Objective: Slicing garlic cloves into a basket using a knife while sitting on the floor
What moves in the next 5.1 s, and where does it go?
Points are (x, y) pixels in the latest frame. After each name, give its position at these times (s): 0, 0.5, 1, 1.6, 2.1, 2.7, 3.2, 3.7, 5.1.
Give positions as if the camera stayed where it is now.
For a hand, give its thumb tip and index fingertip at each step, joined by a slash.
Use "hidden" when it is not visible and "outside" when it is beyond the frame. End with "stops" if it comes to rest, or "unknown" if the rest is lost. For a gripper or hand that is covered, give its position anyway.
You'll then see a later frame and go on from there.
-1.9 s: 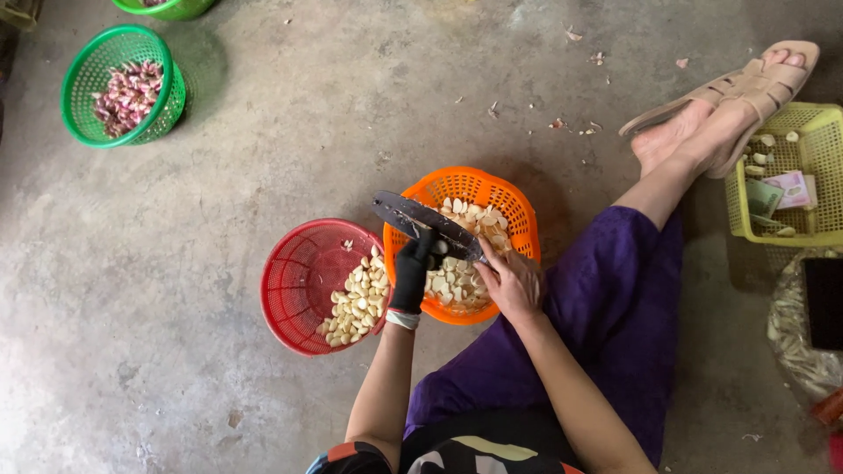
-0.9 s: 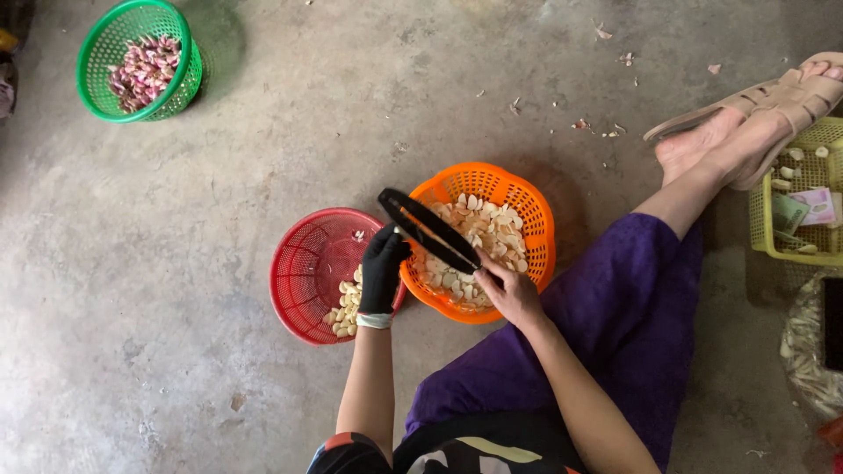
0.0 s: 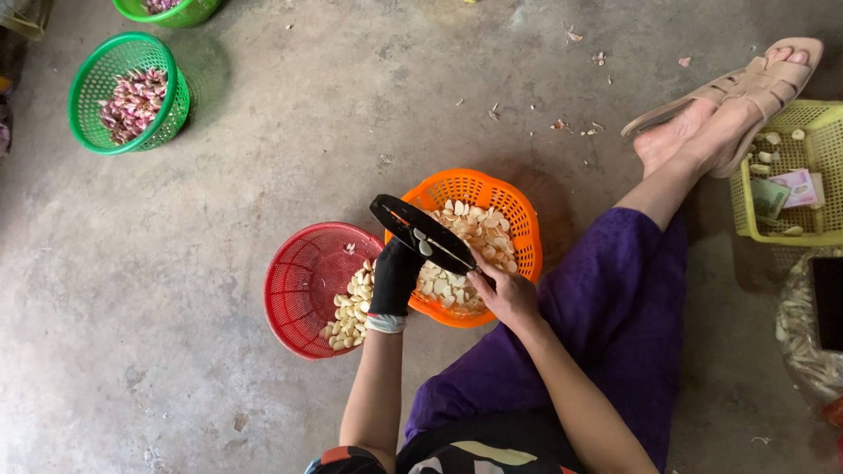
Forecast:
dark slotted slicing knife: (425, 236) (425, 236) (427, 236) (445, 219) (433, 230) (418, 241) (427, 233) (423, 233) (460, 238)
peeled garlic clove: hidden hidden hidden hidden (372, 251) (414, 246) (426, 253) hidden hidden
left hand: (408, 242)/(403, 239) (408, 231)/(406, 229) (405, 230)/(409, 233) (371, 260)/(365, 262) (370, 253)/(369, 248) (389, 254)/(407, 249) (419, 259)/(417, 252) (401, 233)/(404, 233) (453, 240)/(453, 226)
right hand: (472, 275)/(473, 250) (474, 274)/(475, 249) (472, 273)/(473, 243) (479, 263)/(488, 237) (470, 275)/(473, 253) (468, 280)/(466, 254) (471, 275)/(472, 253) (472, 274)/(473, 250) outside

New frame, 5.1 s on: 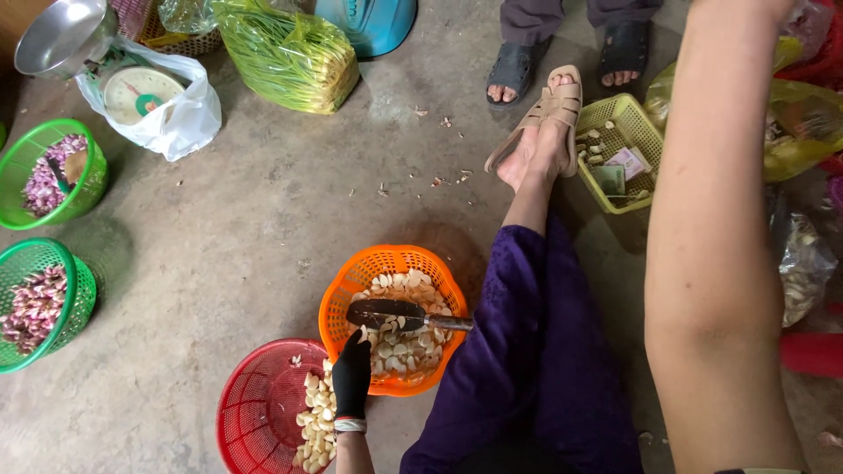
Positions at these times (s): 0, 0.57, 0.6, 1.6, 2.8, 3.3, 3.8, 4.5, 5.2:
dark slotted slicing knife: (395, 315) (395, 315) (395, 315) (395, 315) (395, 315) (395, 315) (395, 315) (395, 314) (368, 310)
bunch of banknotes: hidden (485, 304) (483, 307) (488, 312) (641, 137) (601, 164) stops
left hand: (372, 313)/(370, 301) (441, 293)/(440, 261) (458, 300)/(450, 263) (469, 317)/(465, 304) unknown
right hand: outside (488, 300)/(511, 295) (487, 305)/(509, 298) (500, 311)/(509, 316) (629, 155)/(640, 145) (551, 233)/(573, 220) (437, 303)/(437, 290) (438, 326)/(437, 303) (412, 330)/(421, 319)

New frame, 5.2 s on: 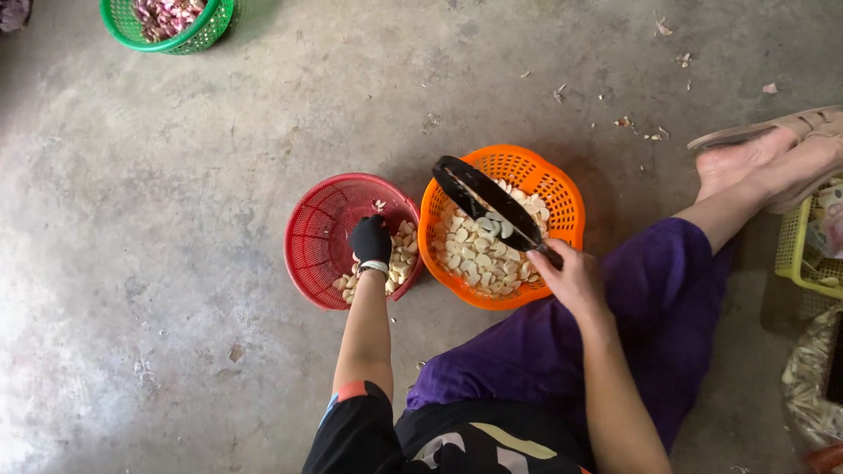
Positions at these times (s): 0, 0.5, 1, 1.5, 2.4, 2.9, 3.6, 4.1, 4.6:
dark slotted slicing knife: (490, 205) (476, 213) (468, 219) (479, 209) (471, 224) (477, 211) (498, 197) (489, 203) (461, 220)
left hand: (385, 225)/(383, 221) (385, 223)/(383, 222) (444, 211)/(444, 210) (452, 224)/(459, 222) (452, 216)/(455, 215) (449, 203)/(452, 206) (470, 233)/(465, 223) (394, 225)/(387, 223) (443, 213)/(441, 220)
right hand: (529, 253)/(540, 248) (516, 260)/(524, 253) (515, 263)/(521, 251) (518, 261)/(524, 247) (519, 266)/(523, 255) (520, 261)/(526, 246) (529, 256)/(543, 244) (520, 258)/(529, 246) (506, 268)/(507, 246)

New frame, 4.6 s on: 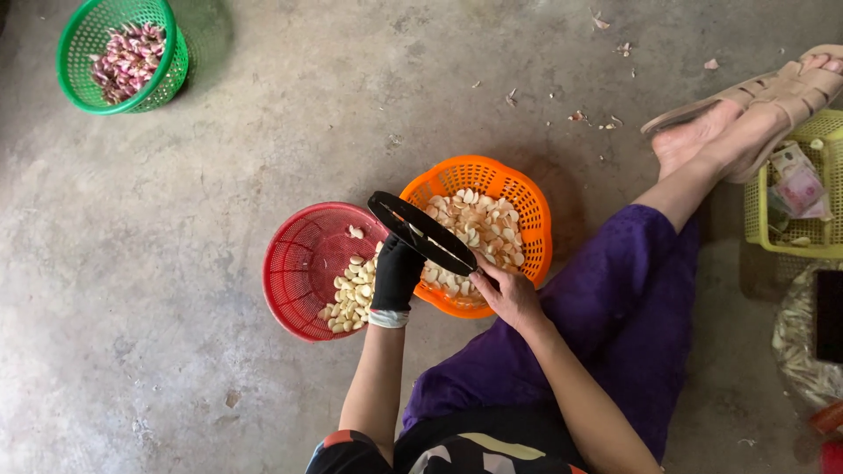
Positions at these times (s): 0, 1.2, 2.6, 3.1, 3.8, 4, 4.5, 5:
dark slotted slicing knife: (425, 234) (434, 231) (441, 230) (453, 218) (423, 241) (428, 236) (436, 226) (433, 232)
left hand: (407, 229)/(405, 237) (410, 218)/(412, 221) (435, 232)/(436, 237) (360, 235)/(366, 236) (401, 230)/(400, 229) (406, 232)/(409, 235) (415, 219)/(413, 216) (412, 216)/(414, 221)
right hand: (473, 276)/(474, 254) (480, 273)/(486, 249) (489, 266)/(494, 247) (493, 266)/(505, 250) (474, 277)/(475, 252) (478, 277)/(479, 250) stops

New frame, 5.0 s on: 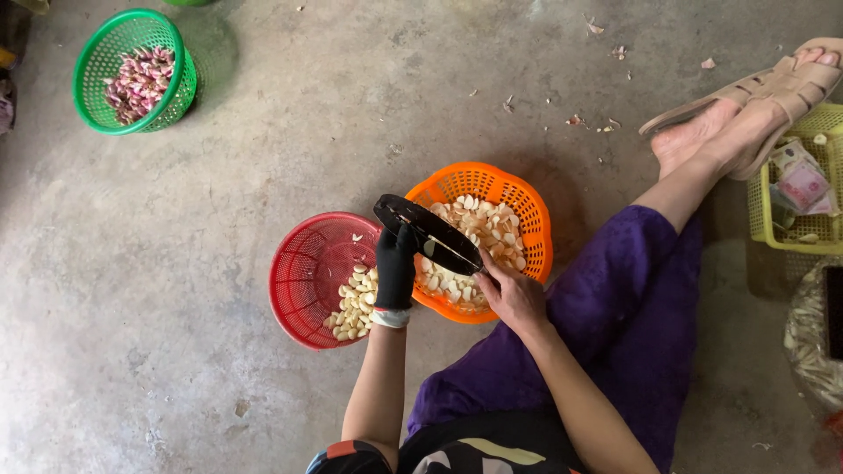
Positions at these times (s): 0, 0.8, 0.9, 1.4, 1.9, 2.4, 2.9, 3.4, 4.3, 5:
dark slotted slicing knife: (431, 236) (441, 231) (439, 233) (440, 230) (424, 243) (431, 233) (431, 236) (445, 230) (442, 223) (423, 245)
left hand: (409, 221)/(411, 226) (364, 262)/(367, 263) (360, 266)/(364, 268) (363, 250)/(361, 247) (399, 239)/(402, 239) (413, 234)/(410, 223) (408, 224)/(407, 223) (452, 257)/(440, 245) (373, 255)/(367, 243) (402, 251)/(392, 236)

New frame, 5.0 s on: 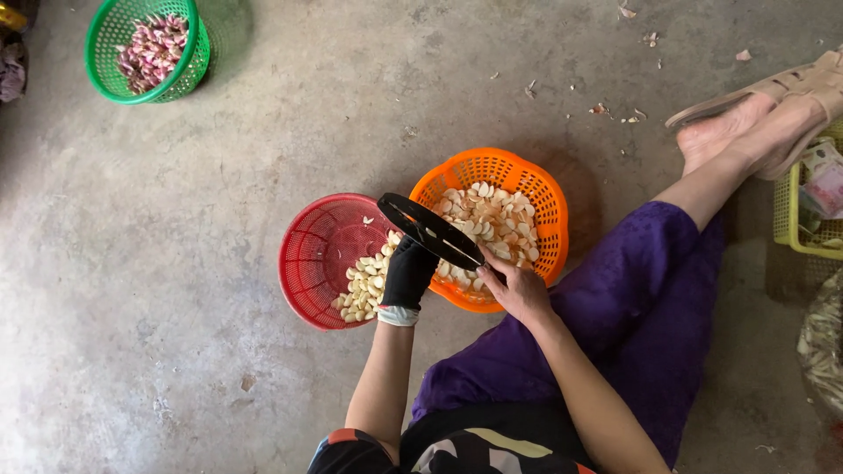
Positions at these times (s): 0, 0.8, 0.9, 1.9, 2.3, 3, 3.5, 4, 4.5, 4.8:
dark slotted slicing knife: (435, 232) (444, 221) (445, 221) (444, 224) (453, 225) (449, 219) (433, 236) (435, 232) (447, 222) (454, 215)
left hand: (413, 237)/(404, 221) (430, 227)/(424, 213) (429, 222)/(422, 212) (429, 219)/(427, 219) (463, 249)/(453, 240) (399, 234)/(399, 237) (419, 237)/(413, 230) (444, 240)/(439, 226) (432, 223)/(431, 221) (459, 251)/(453, 241)
right hand: (480, 269)/(481, 248) (489, 265)/(490, 237) (489, 265)/(490, 237) (490, 265)/(491, 238) (496, 261)/(504, 237) (494, 263)/(503, 245) (483, 273)/(481, 245) (489, 268)/(489, 242) (493, 264)/(495, 237) (497, 259)/(504, 231)

